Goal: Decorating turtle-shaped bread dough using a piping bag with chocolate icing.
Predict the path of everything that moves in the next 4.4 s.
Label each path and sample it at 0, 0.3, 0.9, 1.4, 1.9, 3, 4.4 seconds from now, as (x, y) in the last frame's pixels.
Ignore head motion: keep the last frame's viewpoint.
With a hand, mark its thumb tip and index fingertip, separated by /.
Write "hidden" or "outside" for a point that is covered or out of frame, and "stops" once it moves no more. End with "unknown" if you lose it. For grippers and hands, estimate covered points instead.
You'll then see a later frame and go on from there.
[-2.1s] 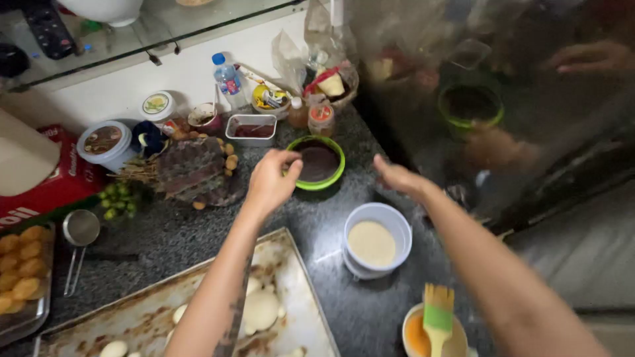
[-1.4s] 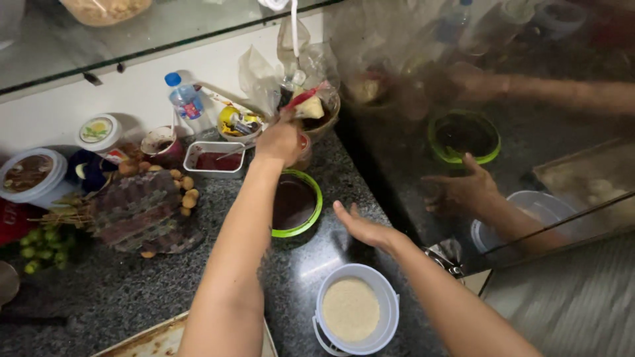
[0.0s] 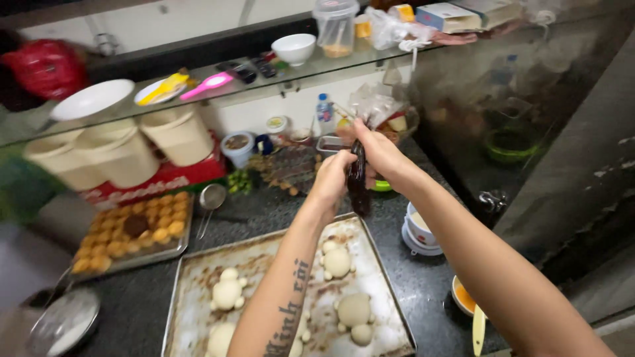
piping bag of chocolate icing: (357, 167) (360, 214) (329, 288) outside outside outside outside
left hand: (352, 155)/(365, 164) (361, 208)/(373, 220) (377, 333)/(387, 338) outside outside outside outside/(167, 352)
right hand: (358, 122)/(337, 137) (350, 151)/(348, 183) (259, 266)/(292, 293) (218, 351)/(216, 340) outside outside outside

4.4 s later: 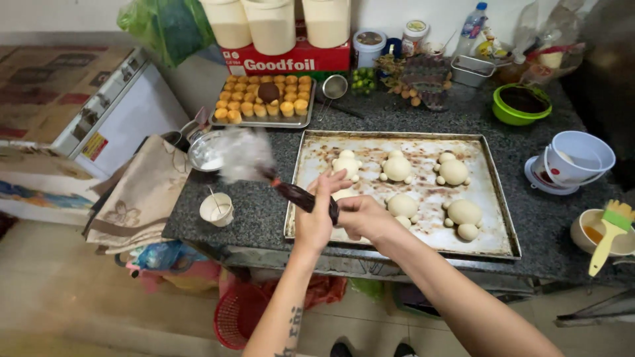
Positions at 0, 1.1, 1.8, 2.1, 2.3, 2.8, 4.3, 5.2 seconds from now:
piping bag of chocolate icing: (296, 194) (293, 209) (315, 229) (308, 229) (298, 218) (277, 224) (298, 239) (303, 242)
left hand: (318, 177)/(342, 168) (282, 182)/(313, 212) (321, 200)/(348, 243) (302, 194)/(339, 215) (300, 192)/(327, 227) (266, 198)/(290, 232) (302, 212)/(323, 222) (310, 212)/(329, 222)
right hand: (333, 215)/(333, 218) (380, 203)/(377, 205) (402, 226)/(398, 222) (394, 216)/(388, 213) (385, 211)/(380, 208) (361, 215)/(355, 234) (348, 223)/(337, 229) (349, 226)/(339, 230)

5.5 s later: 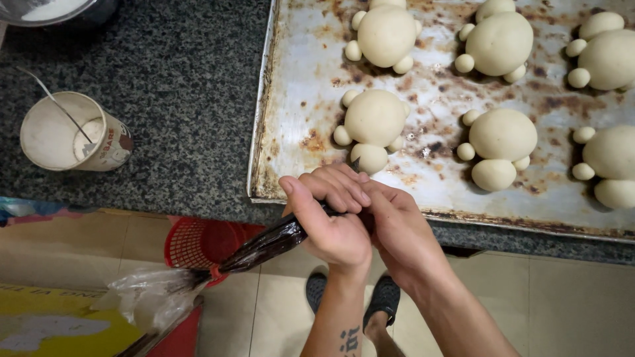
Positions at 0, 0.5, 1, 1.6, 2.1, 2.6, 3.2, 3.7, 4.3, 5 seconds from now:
piping bag of chocolate icing: (272, 242) (271, 239) (269, 241) (277, 235) (270, 236) (269, 213) (268, 211) (264, 214) (260, 218) (251, 223)
left hand: (282, 187)/(332, 206) (284, 182)/(333, 205) (285, 184)/(333, 205) (295, 179)/(342, 205) (284, 183)/(332, 206) (290, 167)/(330, 202) (288, 164)/(330, 199) (282, 162)/(323, 196) (273, 165)/(317, 195) (258, 172)/(307, 196)
right hand: (364, 186)/(344, 192) (367, 184)/(346, 193) (368, 178)/(346, 189) (374, 188)/(353, 190) (374, 181)/(351, 194) (370, 189)/(350, 202) (367, 185)/(349, 204) (362, 182)/(346, 202) (356, 181)/(343, 201) (354, 177)/(340, 199)

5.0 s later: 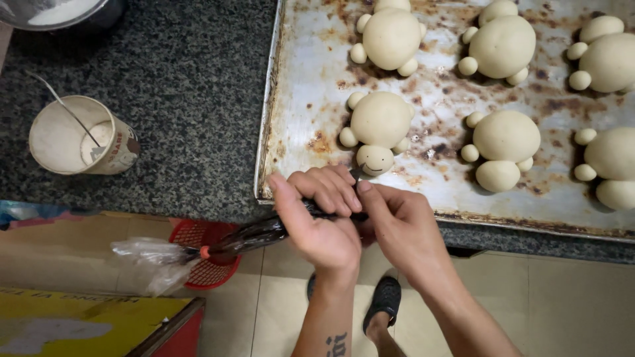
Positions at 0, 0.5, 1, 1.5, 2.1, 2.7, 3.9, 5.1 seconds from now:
piping bag of chocolate icing: (262, 233) (265, 207) (266, 205) (268, 216) (287, 212) (288, 208) (289, 210) outside
left hand: (270, 181)/(320, 205) (279, 159)/(323, 189) (284, 155)/(328, 189) (287, 167)/(333, 199) (332, 162)/(369, 200) (332, 159)/(369, 199) (334, 158)/(371, 200) (508, 317)/(548, 322)
right hand: (364, 184)/(349, 207) (366, 177)/(347, 197) (367, 177)/(350, 196) (373, 180)/(356, 202) (389, 184)/(367, 200) (388, 184)/(367, 199) (389, 181)/(368, 199) (548, 245)/(513, 229)

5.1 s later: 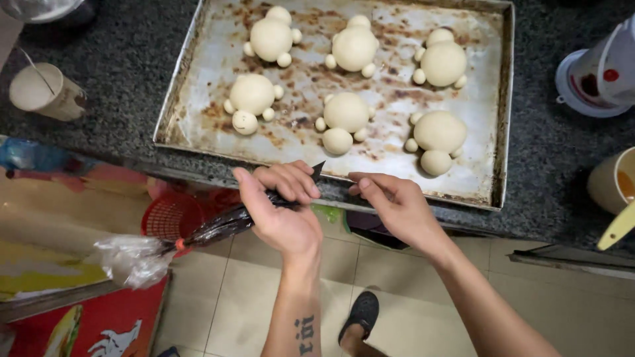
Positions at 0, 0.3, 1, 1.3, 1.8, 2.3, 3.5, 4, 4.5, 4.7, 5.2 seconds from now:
piping bag of chocolate icing: (231, 221) (239, 208) (256, 174) (259, 175) (262, 175) (262, 178) (262, 178) (262, 174) stops
left hand: (237, 176)/(283, 195) (248, 166)/(288, 185) (275, 121)/(304, 149) (279, 121)/(307, 150) (283, 124)/(310, 152) (283, 125)/(313, 154) (286, 127)/(315, 156) (282, 132)/(310, 159) stops
right hand: (363, 184)/(352, 178) (349, 169)/(340, 163) (335, 155)/(326, 158) (335, 155)/(325, 161) (335, 158)/(326, 164) (344, 157)/(335, 166) (344, 160)/(343, 172) (337, 167)/(339, 179) (339, 164)/(339, 176) stops

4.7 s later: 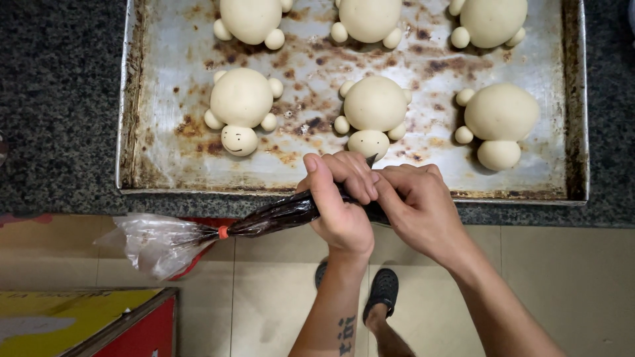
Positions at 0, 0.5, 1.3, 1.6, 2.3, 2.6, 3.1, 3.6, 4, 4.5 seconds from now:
piping bag of chocolate icing: (282, 213) (278, 216) (268, 219) (265, 221) (263, 201) (265, 198) (263, 203) (281, 194) stops
left hand: (308, 162)/(349, 190) (302, 164)/(346, 193) (289, 160)/(334, 189) (286, 164)/(334, 189) (287, 143)/(334, 174) (290, 141)/(336, 170) (288, 143)/(337, 173) (323, 138)/(358, 172) (328, 130)/(360, 172) (326, 132)/(360, 173)
right hand: (374, 180)/(374, 191) (370, 181)/(371, 188) (360, 172)/(357, 175) (360, 169)/(361, 179) (359, 167)/(347, 167) (359, 168)/(347, 167) (361, 167)/(350, 170) (373, 165)/(361, 169) stops

